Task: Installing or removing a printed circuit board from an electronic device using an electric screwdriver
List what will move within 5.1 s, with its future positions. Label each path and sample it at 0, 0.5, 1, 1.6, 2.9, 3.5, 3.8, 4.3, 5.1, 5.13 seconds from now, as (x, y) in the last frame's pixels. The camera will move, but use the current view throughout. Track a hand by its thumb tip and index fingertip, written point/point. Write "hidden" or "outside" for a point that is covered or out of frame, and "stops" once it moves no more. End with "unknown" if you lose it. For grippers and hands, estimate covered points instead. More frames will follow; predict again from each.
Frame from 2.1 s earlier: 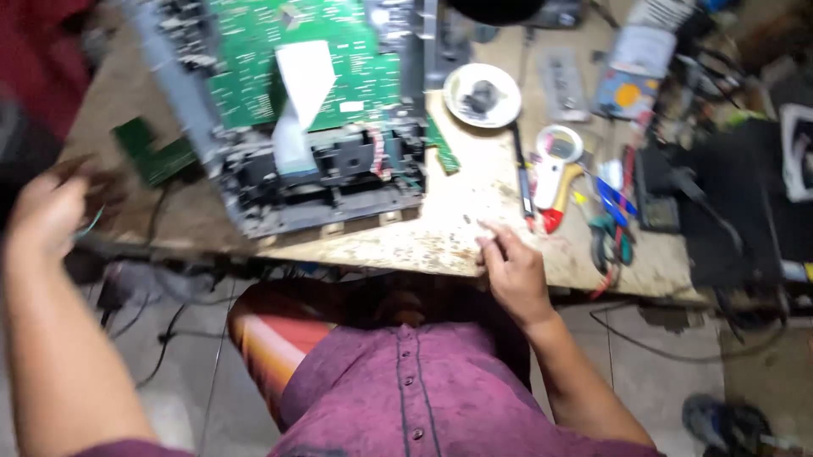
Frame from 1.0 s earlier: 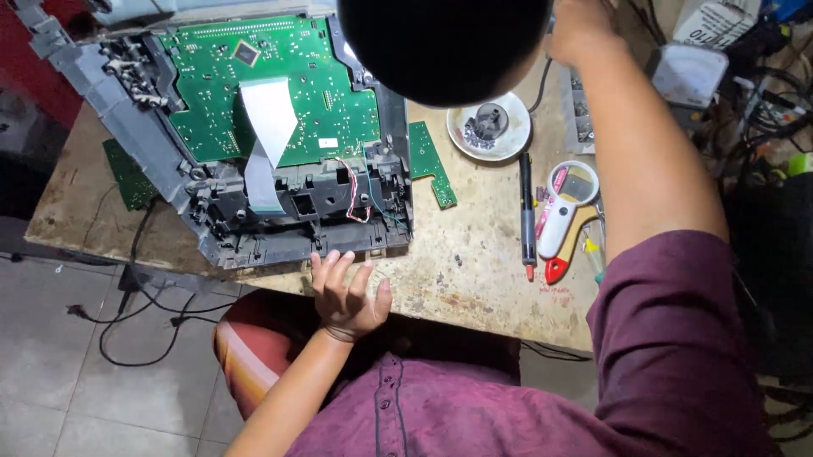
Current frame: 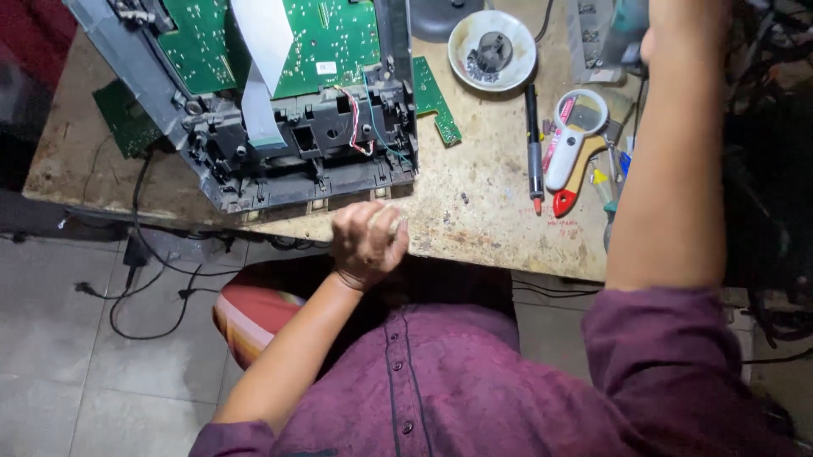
teal cordless drill: (626, 36) (669, 201) (632, 180) (629, 182) (649, 228) (624, 251) (642, 258) (605, 275) (574, 263) (571, 263)
white bowl of screws: (492, 52) (492, 52) (492, 52) (490, 62) (494, 106) stops
small metal screw: hidden hidden hidden hidden hidden hidden (456, 198) (436, 197) (410, 201) (406, 182)
left hand: (409, 224)/(401, 208) (464, 210)/(470, 211) (483, 102)/(487, 103) (480, 99)/(483, 108) (487, 186)/(476, 147) (461, 204)/(458, 197) (467, 206)/(452, 199) (435, 202)/(430, 190) (412, 208)/(406, 170) (415, 208)/(408, 160)
right hand: outside (634, 204)/(619, 220) (587, 181)/(597, 201) (582, 182)/(600, 186) (597, 245)/(604, 254) (571, 268)/(579, 280) (582, 274)/(593, 267) (580, 304)/(553, 284) (544, 375)/(561, 300) (536, 380)/(553, 303)

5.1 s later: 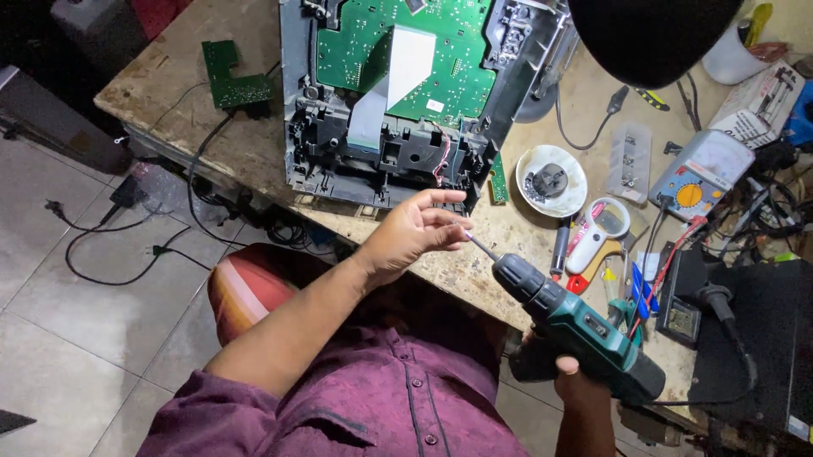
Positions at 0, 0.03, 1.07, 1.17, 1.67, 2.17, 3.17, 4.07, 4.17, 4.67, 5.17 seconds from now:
teal cordless drill: (584, 334) (585, 333) (501, 275) (495, 260) (478, 239) (483, 236) (485, 220) (485, 220) (487, 219) (584, 327) (586, 334)
small metal screw: (465, 232) (458, 217) (443, 149) (444, 136) (429, 126) hidden hidden hidden hidden hidden hidden
left hand: (468, 238)/(467, 206) (472, 239)/(472, 198) (350, 191)/(325, 170) (307, 161)/(266, 145) (291, 150)/(296, 139) (286, 148)/(297, 138) (286, 143)/(295, 134) (288, 146)/(296, 135) (286, 147)/(296, 135) (269, 161)/(251, 139) (388, 240)/(386, 230)
right hand: (533, 429)/(562, 365) (527, 430)/(556, 365) (464, 292)/(496, 270) (454, 273)/(487, 270) (434, 253)/(472, 258) (442, 250)/(478, 256) (449, 239)/(485, 240) (450, 240)/(483, 248) (453, 241)/(489, 248) (547, 342)/(551, 341) (550, 366)/(554, 347)

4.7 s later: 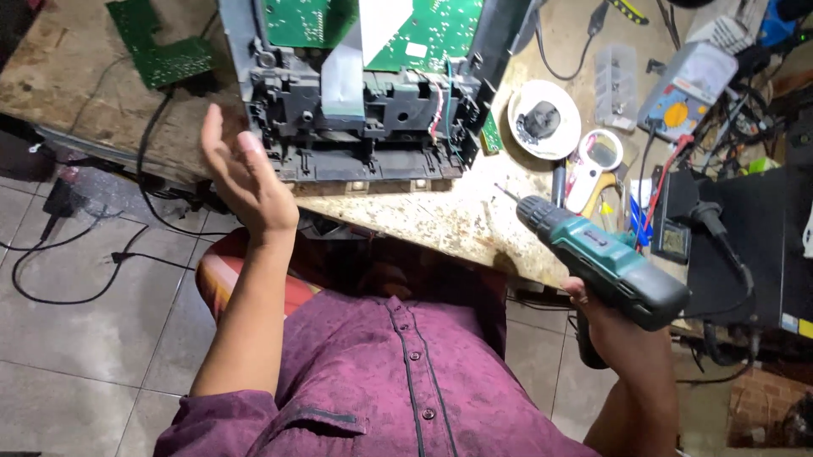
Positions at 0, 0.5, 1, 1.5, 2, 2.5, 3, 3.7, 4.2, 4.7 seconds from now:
teal cordless drill: (606, 263) (604, 268) (603, 288) (581, 263) (484, 172) (437, 142) (421, 128) (421, 126) (428, 128) (642, 261)
small metal screw: hidden hidden (436, 211) (385, 231) (351, 56) (302, 29) hidden hidden hidden hidden
left hand: (244, 141)/(214, 116) (400, 210)/(395, 199) (429, 210)/(443, 208) (386, 234)/(387, 226) (246, 86)/(193, 59) (248, 86)/(249, 56) (258, 87)/(252, 57) (258, 88)/(253, 60) (252, 88)/(251, 63) (258, 101)/(248, 105)
right hand: (572, 284)/(573, 281) (572, 304)/(572, 285) (577, 311)/(575, 295) (570, 299)/(569, 272) (450, 218)/(480, 206) (398, 180)/(438, 176) (382, 174)/(429, 163) (380, 168)/(423, 153) (393, 176)/(433, 160) (593, 276)/(597, 289)

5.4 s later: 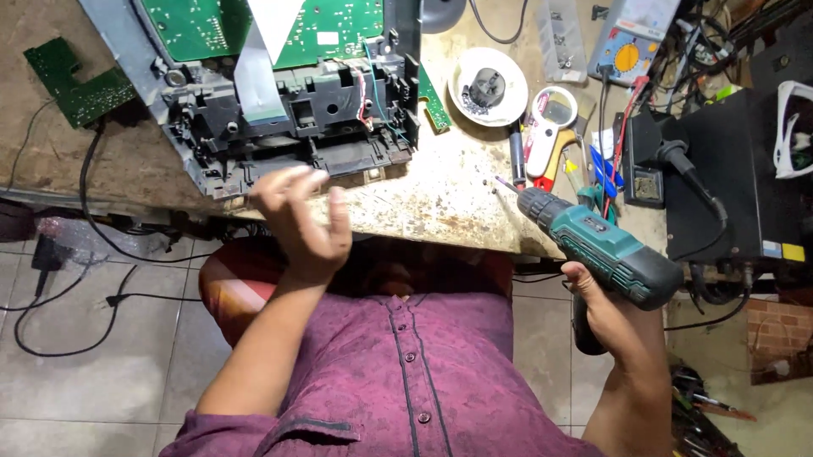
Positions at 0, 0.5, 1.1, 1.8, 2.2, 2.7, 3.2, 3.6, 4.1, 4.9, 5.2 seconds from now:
teal cordless drill: (603, 248) (596, 162) (606, 175) (587, 230) (608, 233) (575, 226) (541, 211) (458, 137) (432, 120) stops
small metal screw: hidden hidden hidden (453, 179) (438, 171) (409, 177) (380, 141) (325, 19) (289, 11) hidden hidden
left hand: (332, 191)/(320, 178) (416, 201)/(406, 186) (418, 201)/(408, 187) (426, 188)/(455, 174) (428, 176)/(432, 169) (399, 170)/(404, 172) (351, 144)/(378, 136) (207, 139)/(162, 132) (194, 133)/(185, 121) (179, 135)/(177, 115) (180, 135)/(178, 115)
right hand: (565, 270)/(594, 247) (559, 164)/(580, 177) (556, 197)/(580, 201) (561, 250)/(556, 271) (580, 256)/(566, 270) (555, 251)/(559, 227) (513, 242)/(509, 232) (402, 164)/(453, 177) (383, 147)/(427, 161) stops

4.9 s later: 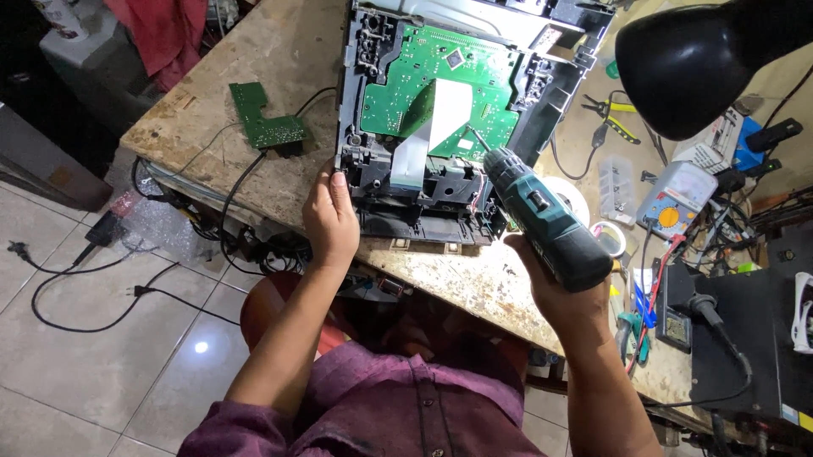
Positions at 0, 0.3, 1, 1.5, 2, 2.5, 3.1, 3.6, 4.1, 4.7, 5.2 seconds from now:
teal cordless drill: (547, 220) (546, 219) (539, 209) (538, 206) (595, 249) (655, 344) (630, 357) (591, 334) (600, 314) (599, 218) (596, 212)
small metal screw: hidden hidden hidden hidden hidden hidden (489, 247) (456, 244) (476, 201) (513, 132) (513, 132)
left hand: (335, 176)/(336, 161) (336, 176)/(337, 162) (340, 180)/(337, 165) (340, 181)/(338, 167) (341, 184)/(321, 169) (490, 271)/(499, 264) (487, 262)/(484, 255) (449, 245)/(448, 238) (452, 208)/(460, 202) (342, 142)/(336, 138) (338, 147)/(335, 142)
right hand: (503, 235)/(531, 250) (500, 232)/(528, 250) (505, 229)/(540, 240) (504, 230)/(535, 234) (561, 278)/(593, 256) (622, 361)/(618, 355) (606, 374)/(610, 359) (569, 357)/(576, 338) (561, 333)/(558, 324) (555, 232)/(577, 254) (559, 224)/(580, 237)

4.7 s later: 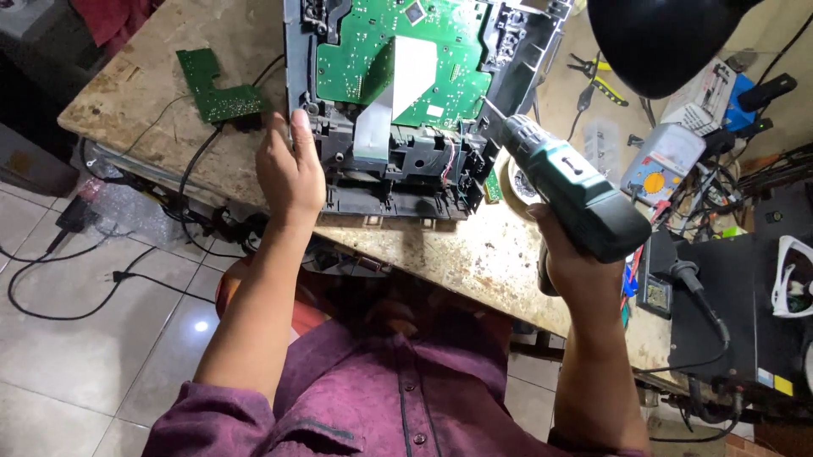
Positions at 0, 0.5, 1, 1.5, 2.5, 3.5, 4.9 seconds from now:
teal cordless drill: (575, 190) (571, 184) (567, 182) (577, 199) (589, 314) (594, 313) (445, 195)
small metal screw: hidden hidden hidden hidden hidden (459, 229) (317, 102)
left hand: (298, 116)/(294, 111) (296, 122)/(295, 116) (297, 121)/(296, 114) (297, 121)/(294, 111) (445, 231)/(442, 215) (453, 235)/(458, 224) (322, 119)/(262, 65)
right hand: (530, 207)/(552, 229) (533, 199)/(554, 212) (538, 206)/(557, 207) (544, 223)/(557, 215) (564, 333)/(573, 318) (571, 334)/(574, 319) (411, 234)/(438, 217)

